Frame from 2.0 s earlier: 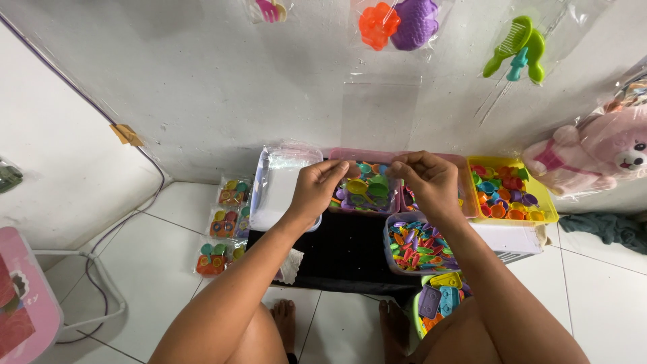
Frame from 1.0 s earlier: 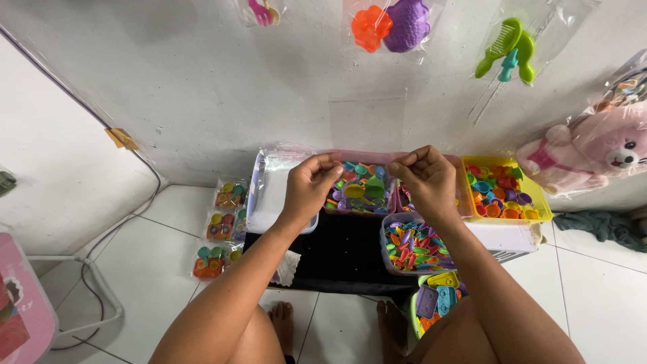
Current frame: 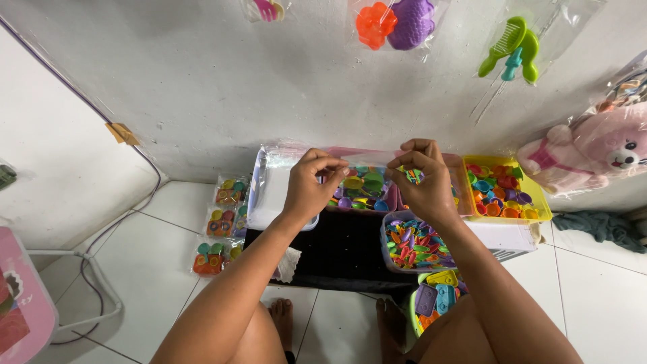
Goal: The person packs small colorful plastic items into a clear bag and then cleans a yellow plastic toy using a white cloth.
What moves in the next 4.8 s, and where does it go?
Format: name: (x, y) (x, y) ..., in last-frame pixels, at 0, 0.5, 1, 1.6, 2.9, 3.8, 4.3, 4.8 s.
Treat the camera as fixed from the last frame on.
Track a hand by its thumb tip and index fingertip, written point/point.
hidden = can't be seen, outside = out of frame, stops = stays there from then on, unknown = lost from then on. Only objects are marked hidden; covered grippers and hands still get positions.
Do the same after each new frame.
clear bag with purple toy stove and pans: (363, 185) (363, 193) (373, 195) (363, 174) (369, 186) (369, 169) (303, 169) (297, 186)
left hand: (347, 171)/(348, 164) (343, 165)/(342, 171) (376, 211)/(370, 174) (363, 187)/(358, 180) (366, 204)/(363, 186) (356, 182)/(352, 170) (304, 140)/(301, 127) (290, 183)/(289, 174)
right hand: (386, 170)/(389, 165) (391, 170)/(394, 165) (399, 160)/(402, 157) (380, 193)/(389, 149) (395, 161)/(394, 168) (376, 183)/(382, 160) (501, 156)/(479, 157) (576, 204)/(573, 205)

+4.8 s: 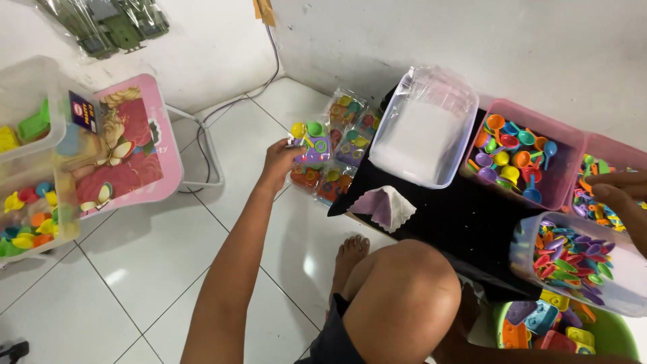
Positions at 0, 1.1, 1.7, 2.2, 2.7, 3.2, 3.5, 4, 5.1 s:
clear bag with purple toy stove and pans: (310, 143) (339, 173) (304, 192) (314, 196) (310, 202) (235, 295) stops
yellow toy stove with blue burners: hidden hidden (572, 311) (572, 311) (572, 311) (572, 311) (572, 311) (572, 311) (391, 161)
left hand: (302, 152)/(302, 143) (327, 180)/(322, 165) (296, 197)/(294, 186) (309, 203)/(307, 192) (294, 206)/(291, 189) (255, 190)/(260, 183) (272, 170)/(282, 153) (256, 180)/(259, 151) (213, 211)/(209, 183)
right hand: (600, 186)/(597, 189) (580, 197)/(581, 191) unknown

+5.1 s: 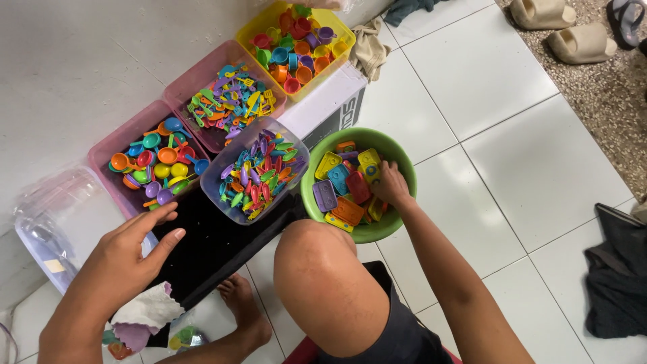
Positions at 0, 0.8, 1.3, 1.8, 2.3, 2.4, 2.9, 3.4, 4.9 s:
yellow toy stove with blue burners: (370, 165) (354, 138) (279, 79) (325, 81) (333, 122) (332, 126) (340, 149) (343, 157) hidden
white and lilac cloth: (145, 315) (145, 315) (145, 315) (281, 211) (344, 198) (368, 188) (396, 171) (355, 177) (366, 142)
left hand: (176, 237)/(171, 207) (230, 187)/(209, 143) (278, 90)/(268, 72) (321, 83)/(312, 68) (327, 121)/(324, 116) (327, 124)/(324, 120) (342, 153)/(335, 147) (328, 142)/(349, 131) (330, 131)/(348, 137)
right hand: (374, 186)/(382, 167) (362, 140)/(357, 127) (319, 95)/(335, 68) (304, 216)/(288, 214) (373, 181)/(368, 178) (399, 170)/(394, 170) (401, 161)/(411, 159) (375, 188)/(372, 179) (368, 181)/(341, 167)

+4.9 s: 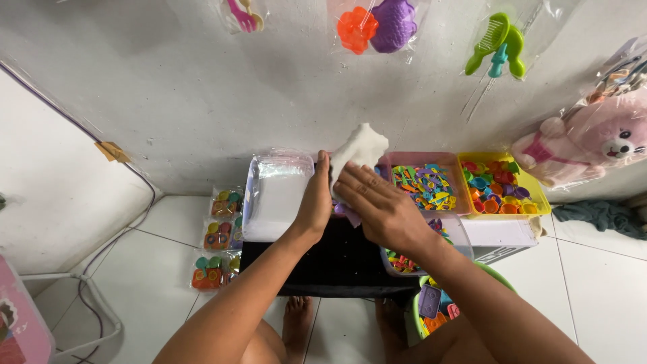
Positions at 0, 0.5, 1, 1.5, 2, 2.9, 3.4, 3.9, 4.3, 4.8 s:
yellow toy stove with blue burners: hidden (336, 174) (351, 162) (347, 177) (348, 175) (324, 160) (346, 174) (345, 182) (340, 174) (329, 156)
white and lilac cloth: (357, 160) (361, 158) (361, 177) (367, 157) (368, 168) (352, 163) (374, 154) (366, 149) (361, 149) (347, 161)
left hand: (323, 147)/(341, 152) (337, 149)/(347, 147) (351, 170)/(357, 161) (344, 172)/(351, 161) (349, 172)/(351, 161) (314, 154)/(312, 136) (336, 167)/(340, 144) (341, 170)/(347, 144) (329, 163)/(334, 138) (322, 160)/(329, 140)
right hand: (362, 195)/(335, 182) (369, 188)/(344, 171) (378, 179)/(369, 158) (374, 180)/(359, 157) (380, 183)/(362, 153) (361, 199)/(333, 180) (376, 180)/(357, 157) (371, 185)/(347, 165) (377, 189)/(347, 174) (355, 199)/(327, 190)

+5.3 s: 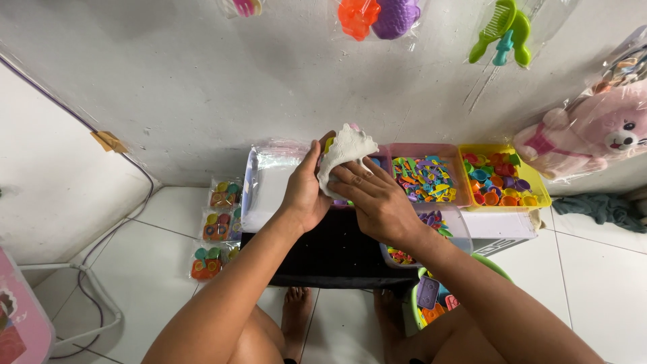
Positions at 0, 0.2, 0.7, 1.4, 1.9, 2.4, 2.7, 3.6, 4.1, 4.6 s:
yellow toy stove with blue burners: (329, 147) (330, 147) (336, 164) (345, 186) (342, 173) (320, 154) (330, 157) (341, 178) (337, 178) (311, 156)
white and lilac cloth: (346, 154) (348, 154) (349, 151) (359, 148) (355, 146) (348, 158) (360, 151) (363, 139) (359, 142) (334, 152)
left hand: (314, 140)/(332, 130) (323, 145)/(333, 129) (325, 146)/(342, 143) (333, 152)/(345, 157) (331, 154)/(340, 142) (301, 141)/(307, 123) (315, 143)/(320, 124) (347, 152)/(352, 129) (318, 137)/(351, 138) (278, 126)/(305, 128)
right hand: (357, 190)/(330, 187) (361, 189)/(335, 186) (358, 186)/(333, 181) (369, 171)/(347, 164) (373, 169)/(351, 152) (356, 191)/(328, 174) (368, 181)/(345, 153) (374, 171)/(353, 145) (365, 177)/(335, 158) (352, 197)/(321, 181)

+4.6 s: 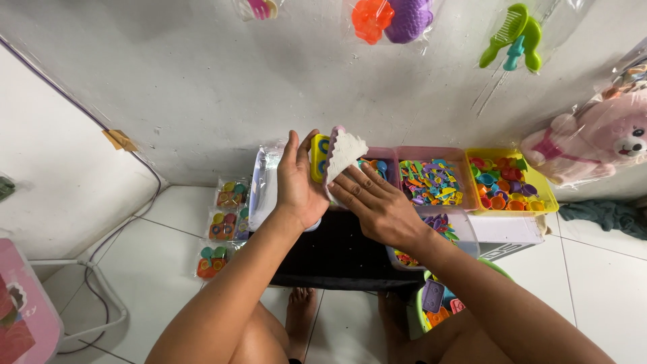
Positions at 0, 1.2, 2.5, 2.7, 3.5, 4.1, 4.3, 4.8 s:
yellow toy stove with blue burners: (320, 158) (320, 155) (339, 149) (343, 160) (350, 170) (349, 172) (347, 176) (345, 168)
white and lilac cloth: (344, 155) (352, 151) (359, 154) (360, 149) (362, 146) (361, 145) (370, 147) (357, 151)
left hand: (289, 128)/(315, 130) (306, 134)/(304, 129) (332, 152)/(328, 139) (339, 156)/(331, 138) (354, 188)/(364, 161) (361, 180)/(367, 165) (357, 179)/(363, 169) (355, 170)/(356, 159)
right hand: (360, 200)/(330, 183) (374, 197)/(340, 175) (372, 188)/(346, 164) (374, 185)/(354, 156) (377, 177)/(357, 155) (379, 174)/(356, 150) (374, 175)/(350, 151) (373, 182)/(358, 144)

